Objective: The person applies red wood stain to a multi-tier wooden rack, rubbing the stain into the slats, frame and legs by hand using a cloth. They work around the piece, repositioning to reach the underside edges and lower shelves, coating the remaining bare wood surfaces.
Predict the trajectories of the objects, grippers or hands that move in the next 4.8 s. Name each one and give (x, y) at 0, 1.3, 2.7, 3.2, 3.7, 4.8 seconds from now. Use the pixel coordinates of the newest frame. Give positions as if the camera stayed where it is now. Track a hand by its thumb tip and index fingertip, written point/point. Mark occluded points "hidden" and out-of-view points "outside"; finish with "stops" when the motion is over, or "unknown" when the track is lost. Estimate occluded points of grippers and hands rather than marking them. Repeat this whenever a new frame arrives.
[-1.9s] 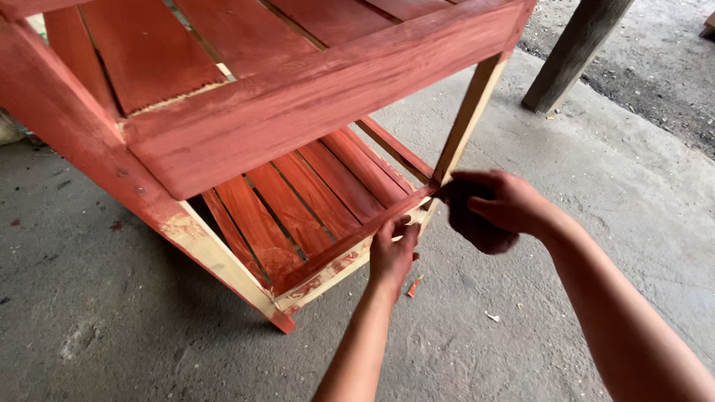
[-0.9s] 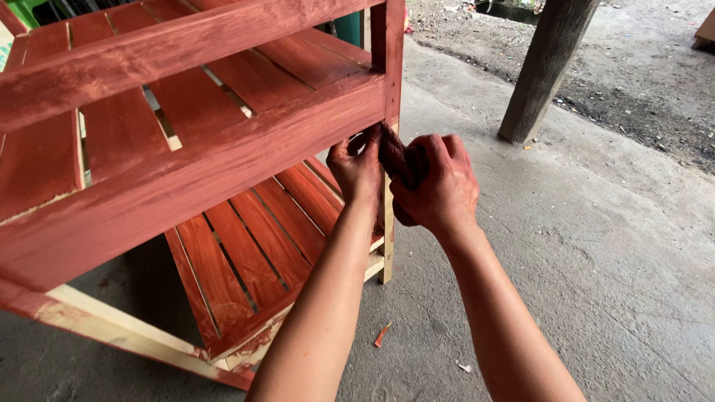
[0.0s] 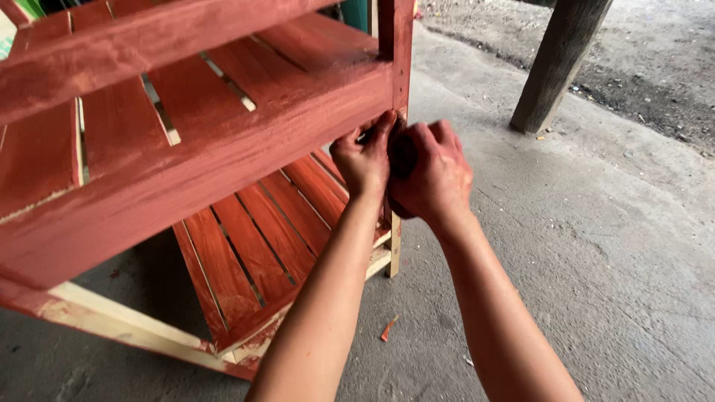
red-stained cloth: (400, 162) (413, 268) (425, 223) (427, 269) (426, 285) (421, 287)
left hand: (388, 118)/(381, 124) (380, 236)/(379, 220) (404, 156)/(390, 116) (399, 226)/(390, 194) (395, 241)/(387, 228) (391, 248)/(388, 247)
right hand: (391, 167)/(407, 141) (402, 258)/(399, 241) (411, 188)/(404, 180) (409, 246)/(405, 237) (406, 265)/(405, 258) (400, 271)/(402, 264)

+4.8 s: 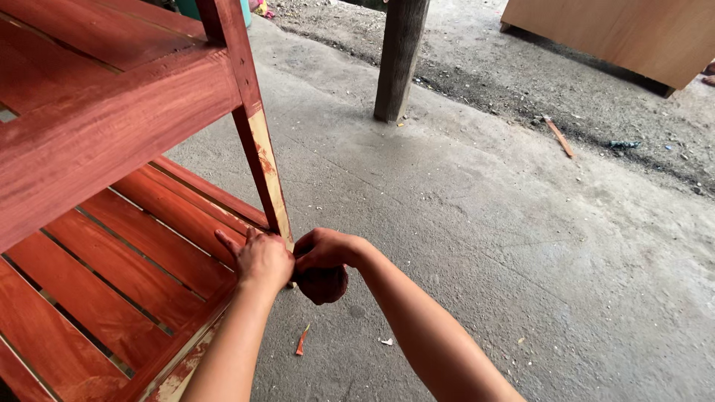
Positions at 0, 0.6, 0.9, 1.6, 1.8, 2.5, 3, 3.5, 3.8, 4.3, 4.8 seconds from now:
red-stained cloth: (321, 280) (323, 278) (323, 281) (312, 259) (300, 216) (299, 192) (307, 241) (311, 272) (314, 274) (311, 269) (219, 274)
left hand: (283, 250)/(280, 251) (284, 251)/(278, 246) (284, 252)/(273, 243) (257, 230)/(260, 227) (240, 157)/(235, 153) (254, 111)/(251, 120) (271, 194)/(266, 201) (274, 230)/(272, 234) (276, 239)/(277, 239) (270, 273)/(261, 271) (185, 291)/(208, 263)
right hand: (297, 271)/(298, 264) (302, 266)/(301, 256) (302, 271)/(299, 260) (305, 251)/(293, 237) (294, 206)/(286, 192) (300, 178)/(297, 161) (305, 230)/(300, 217) (300, 259)/(295, 244) (302, 260)/(296, 243) (305, 252)/(297, 247) (211, 294)/(200, 240)

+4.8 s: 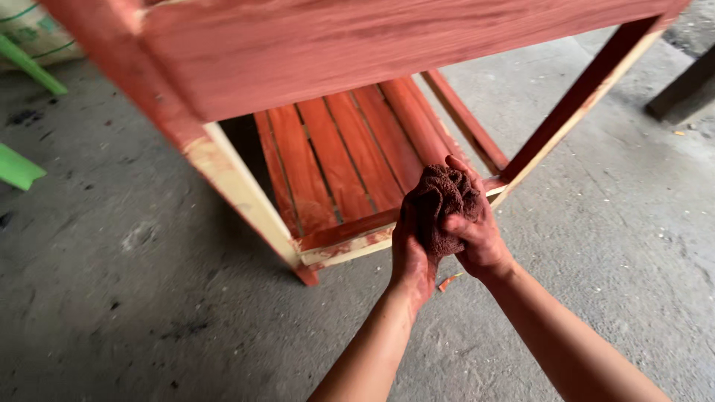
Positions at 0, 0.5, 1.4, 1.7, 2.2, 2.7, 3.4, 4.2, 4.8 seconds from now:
red-stained cloth: (445, 204) (452, 187) (322, 240) (315, 237) (308, 252) (283, 158) (258, 167) (265, 159) (284, 213)
left hand: (407, 202)/(428, 187) (304, 280)/(304, 288) (281, 265)/(274, 251) (294, 258)/(279, 241) (264, 253)/(254, 236) (218, 225)/(218, 206) (209, 185)/(213, 165) (246, 186)/(239, 159) (236, 182)/(235, 166)
right hand: (444, 222)/(450, 165) (432, 191)/(447, 173) (314, 187)/(339, 185) (299, 235)/(303, 224) (298, 271)/(297, 227) (269, 177)/(278, 122) (230, 175)/(230, 142) (240, 164)/(241, 133) (270, 243)/(278, 172)

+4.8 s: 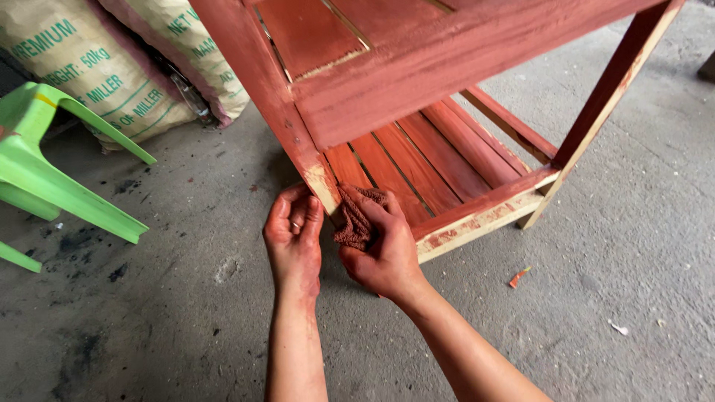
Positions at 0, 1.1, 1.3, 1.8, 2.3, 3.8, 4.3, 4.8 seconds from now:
red-stained cloth: (359, 221) (355, 201) (328, 173) (363, 244) (352, 223) (383, 303) (371, 305) (379, 301)
left hand: (315, 201)/(311, 188) (272, 208)/(256, 174) (282, 206)/(271, 178) (270, 202)/(259, 177) (282, 204)/(276, 185) (311, 232)/(311, 219) (316, 237)/(320, 226) (318, 236)/(322, 228)
right hand: (350, 249)/(349, 187) (339, 225)/(344, 175) (314, 189)/(312, 152) (349, 241)/(346, 221) (331, 219)/(330, 208) (377, 288)/(392, 276) (370, 281)/(382, 280) (383, 283)/(392, 285)

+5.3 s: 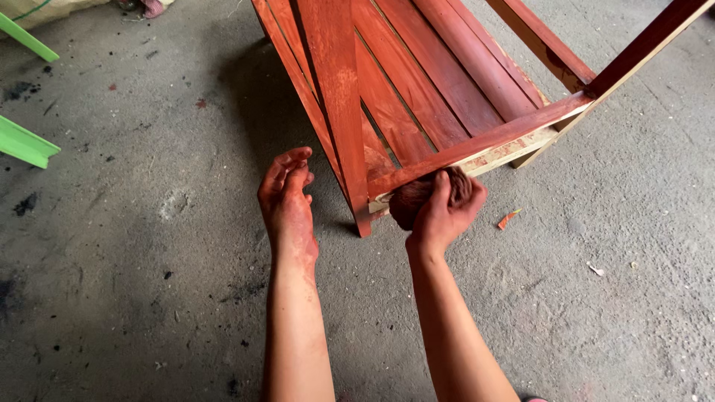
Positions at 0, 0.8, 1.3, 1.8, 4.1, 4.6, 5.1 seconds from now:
red-stained cloth: (427, 195) (387, 183) (395, 195) (367, 168) (462, 174) (548, 137) (579, 134)
left hand: (304, 164)/(309, 153) (297, 171)/(294, 162) (273, 170)/(260, 159) (308, 233)/(290, 217) (367, 228)/(367, 218) (390, 230)/(391, 219) (372, 240)/(370, 228)
right hand: (441, 178)/(454, 184) (387, 191)/(384, 174) (405, 211)/(393, 208) (377, 187)/(366, 181) (446, 173)/(449, 170) (531, 134)/(542, 135) (586, 134)/(618, 116)

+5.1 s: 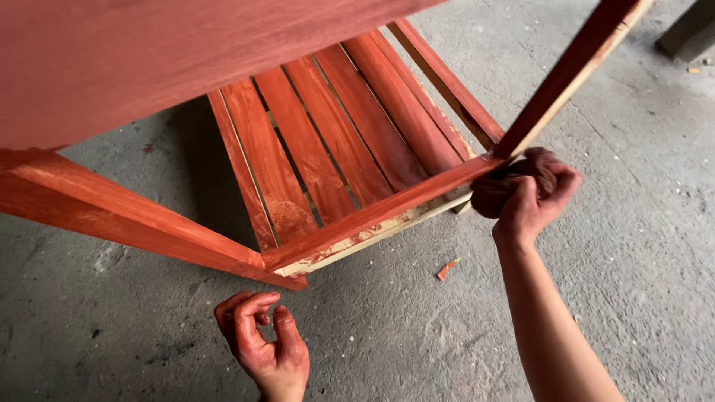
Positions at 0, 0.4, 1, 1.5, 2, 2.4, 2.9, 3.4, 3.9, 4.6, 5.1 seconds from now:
red-stained cloth: (508, 185) (399, 245) (458, 213) (358, 264) (395, 246) (312, 268) (301, 292) (292, 294) (304, 312) (317, 319) (321, 318)
left hand: (283, 307)/(276, 297) (320, 297)/(315, 286) (318, 298)/(313, 288) (314, 300)/(310, 288) (302, 304)/(297, 289) (283, 312)/(277, 297) (275, 309)/(279, 300) (285, 315)/(275, 306) (295, 312)/(313, 313) (301, 315)/(316, 312) (308, 307)/(329, 310)
right hand: (515, 185)/(542, 169) (419, 247)/(427, 227) (450, 208)/(445, 196) (364, 266)/(352, 252) (393, 239)/(378, 226) (308, 281)/(294, 262) (303, 279)/(299, 258) (282, 295)/(277, 275) (295, 302)/(293, 269) (295, 298)/(300, 274) (307, 297)/(295, 262)

